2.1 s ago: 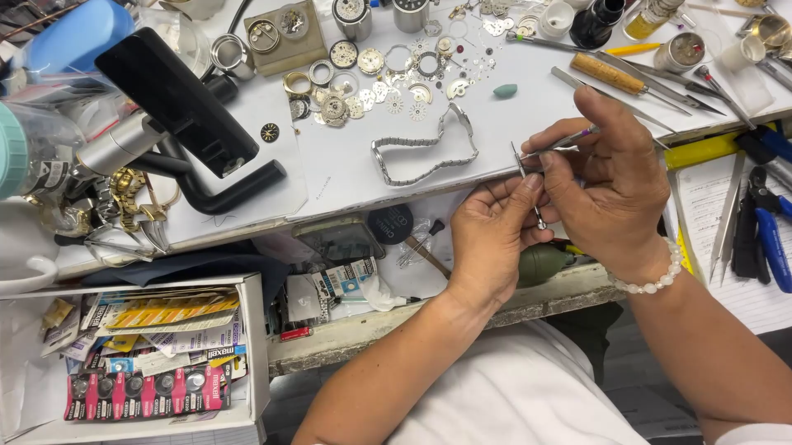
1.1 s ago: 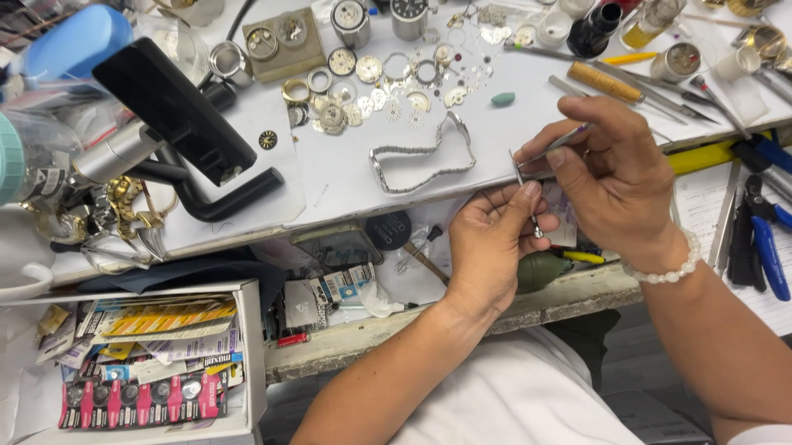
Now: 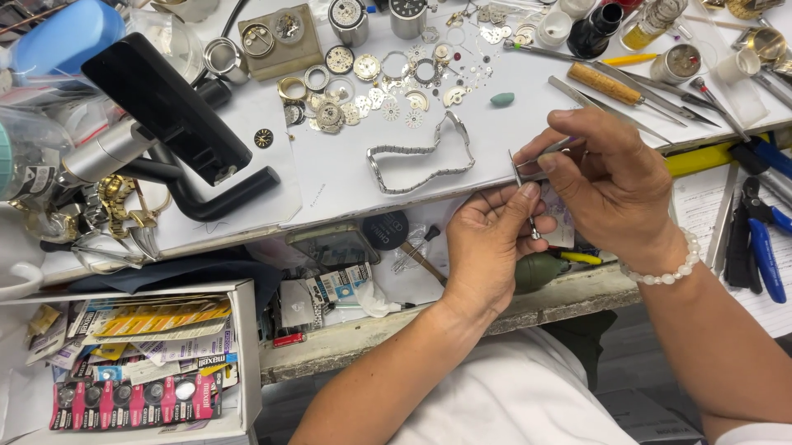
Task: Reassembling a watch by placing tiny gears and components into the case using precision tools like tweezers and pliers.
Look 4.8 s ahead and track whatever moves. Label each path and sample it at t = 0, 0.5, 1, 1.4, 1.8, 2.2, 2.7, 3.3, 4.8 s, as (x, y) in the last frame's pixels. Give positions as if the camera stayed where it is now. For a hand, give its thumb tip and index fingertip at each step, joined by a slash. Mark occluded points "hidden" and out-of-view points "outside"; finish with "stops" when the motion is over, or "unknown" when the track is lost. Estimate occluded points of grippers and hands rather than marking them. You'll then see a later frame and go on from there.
purple-banded precision screwdriver: (548, 150) (563, 145) (562, 144) (551, 152) (540, 151) (534, 154) (539, 149) (563, 208) (786, 72)
tiny metal watch part: (515, 168) (513, 167) (513, 168) (514, 168) (516, 176) (514, 176) (513, 172) (530, 270) (502, 275)
left hand: (532, 188)/(531, 191) (532, 187)/(530, 191) (530, 189)/(529, 191) (532, 189)/(531, 194) (531, 191)/(531, 194) (530, 190)/(532, 198) (528, 189)/(535, 192) (536, 290)/(533, 272) (500, 288)/(502, 272)
right hand: (546, 159)/(558, 120) (563, 149)/(583, 117) (560, 151)/(579, 115) (553, 159)/(564, 119) (545, 161)/(543, 121) (535, 157)/(545, 131) (535, 152)/(557, 115) (537, 245)/(541, 249) (775, 59)/(783, 66)

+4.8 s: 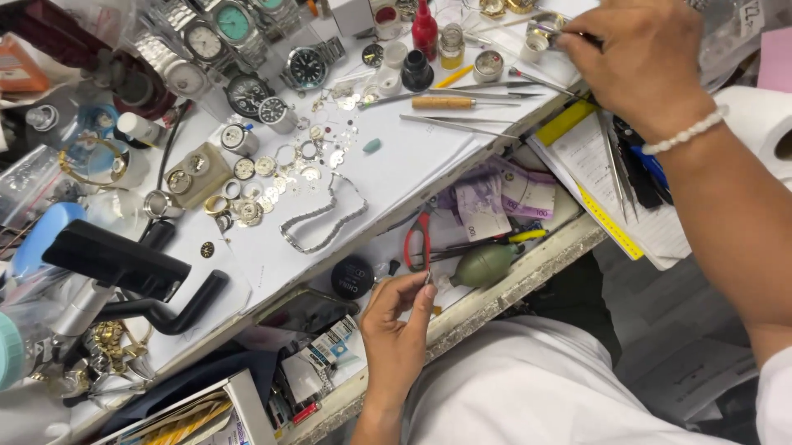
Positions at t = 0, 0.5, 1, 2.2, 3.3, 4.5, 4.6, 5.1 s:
blue-handled cutting pliers: (653, 167) (648, 149) (623, 167) (451, 271) (460, 251) (448, 273) (450, 274) (475, 255)
tiny metal watch part: (428, 278) (425, 261) (396, 262) (411, 270) (402, 274) (405, 271) (406, 272) hidden
left hand: (430, 290)/(428, 275) (423, 271)/(419, 262) (396, 274)/(394, 259) (406, 281)/(405, 264) (394, 280)/(407, 282) (396, 284)/(403, 267) (396, 286)/(404, 270) (386, 281)/(399, 267)
right hand: (558, 31)/(568, 32) (636, 163)/(661, 152) (653, 192)/(618, 170) (437, 273)/(423, 254) (443, 264)/(436, 240) (445, 266)/(424, 247) (433, 284)/(418, 260) (466, 268)/(449, 231)

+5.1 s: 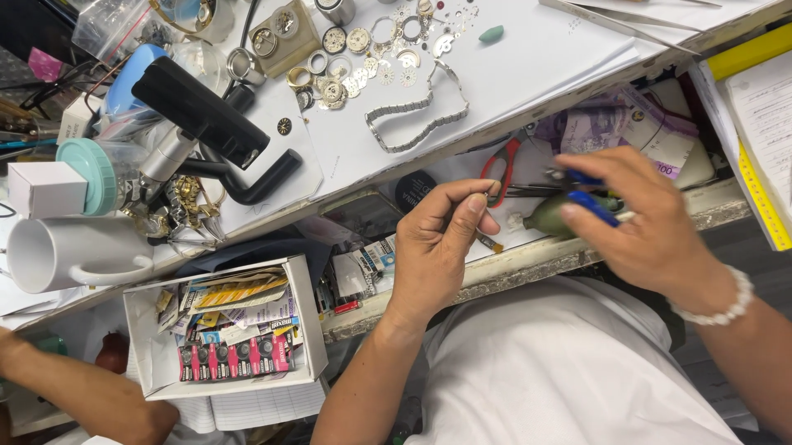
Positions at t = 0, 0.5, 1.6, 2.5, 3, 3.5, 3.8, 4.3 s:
silver metal bracelet watch: (417, 110) (417, 110) (417, 110) (420, 115) (426, 116) (413, 140) (431, 126) (437, 109)
silver precision screwdriver: hidden hidden (552, 39) (483, 63) (519, 57) (530, 79) (514, 74) (508, 47)
left hand: (479, 199)/(494, 188) (493, 202)/(499, 196) (444, 128)/(419, 118) (388, 154)/(367, 116) (427, 147)/(343, 106) (361, 158)/(369, 154) (368, 126)/(391, 118) (394, 107)/(390, 113)
right hand: (566, 207)/(560, 160) (667, 174)/(689, 130) (530, 40)/(537, 27) (483, 99)/(476, 85) (496, 92)/(491, 71) (502, 119)/(512, 90) (482, 74)/(498, 67) (475, 62)/(487, 59)

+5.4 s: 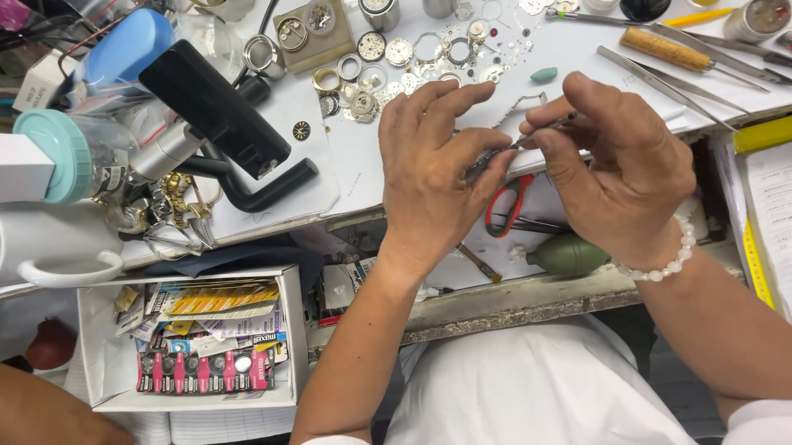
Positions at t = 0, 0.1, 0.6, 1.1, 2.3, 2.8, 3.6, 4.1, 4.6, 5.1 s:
silver metal bracelet watch: (510, 130) (508, 128) (504, 126) (502, 127) (495, 126) (511, 122) (523, 139) (524, 135) (509, 145) (521, 141)
silver precision screwdriver: (547, 127) (545, 129) (531, 139) (546, 131) (539, 139) (572, 125) (617, 105) stops
left hand: (517, 146)/(499, 143) (513, 146)/(498, 146) (507, 145)/(496, 147) (506, 149)/(492, 150) (506, 144)/(485, 155) (511, 150)/(494, 147) (528, 148)/(517, 141) (527, 143)/(515, 142) (513, 147)/(499, 150) (523, 145)/(507, 146)
right hand: (541, 132)/(580, 85) (542, 135)/(575, 92) (528, 142)/(539, 127) (541, 132)/(570, 101) (537, 142)/(549, 124) (518, 138)/(551, 113) (680, 73)/(683, 72) outside (591, 199)/(584, 187) (555, 253)/(559, 234)

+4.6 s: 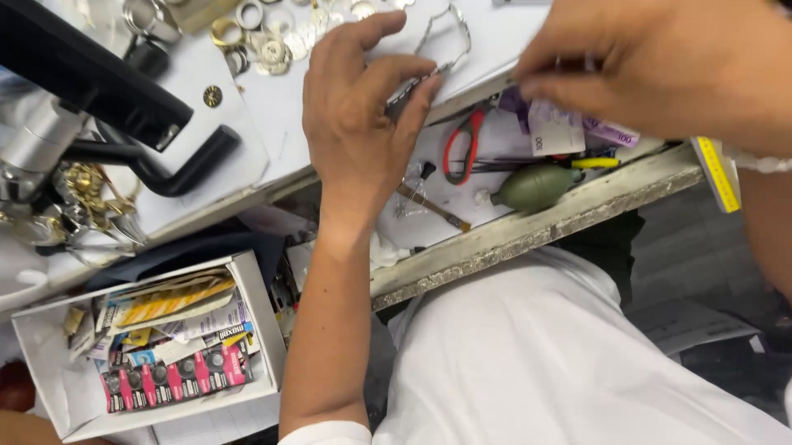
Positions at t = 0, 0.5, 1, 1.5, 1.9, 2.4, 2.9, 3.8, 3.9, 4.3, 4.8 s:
silver metal bracelet watch: (431, 59) (439, 50) (453, 55) (456, 57) (461, 54) (461, 53) (451, 50) (424, 51) stops
purple-banded precision screwdriver: hidden hidden hidden hidden hidden outside outside (465, 37) (463, 35) (464, 40) hidden
left hand: (437, 64)/(422, 68) (444, 56)/(428, 61) (465, 67)/(452, 63) (471, 75)/(456, 62) (471, 71)/(460, 60) (466, 64)/(459, 54) (461, 69)/(454, 60) (431, 71)/(418, 75) (431, 72)/(419, 73) stops
right hand: (536, 114)/(527, 103) (516, 187)/(518, 167) (555, 171)/(548, 164) outside outside outside outside (463, 42)/outside (462, 39)/outside (457, 43)/outside (447, 57)/(464, 17)

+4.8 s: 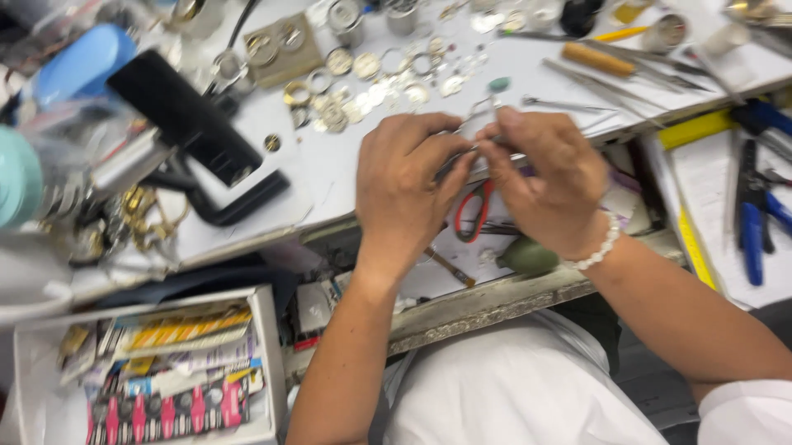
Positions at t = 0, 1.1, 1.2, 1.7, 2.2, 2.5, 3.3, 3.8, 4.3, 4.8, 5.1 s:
silver metal bracelet watch: (470, 129) (483, 136) (482, 139) (482, 139) (483, 138) (481, 139) (484, 134) (476, 130) stops
silver precision screwdriver: (567, 105) (567, 105) (567, 105) (567, 105) (567, 105) (567, 105) (567, 105) (567, 105) (567, 105) (595, 70) (595, 77)
left hand: (471, 148)/(465, 147) (487, 147)/(482, 143) (486, 149)/(483, 144) (489, 151)/(483, 147) (487, 153)/(482, 146) (484, 152)/(482, 146) (486, 145)/(482, 142) (479, 141)/(471, 138) (476, 140)/(467, 137) (479, 139)/(473, 135) (481, 141)/(476, 135)
right hand: (485, 138)/(508, 114) (775, 41)/(770, 45) (777, 49)/(769, 54) (788, 27)/(783, 38) outside outside (751, 35)/(753, 42) (730, 42)/(741, 35) (595, 73)/(608, 64) (603, 83)/(620, 63) (623, 68)/(638, 49)

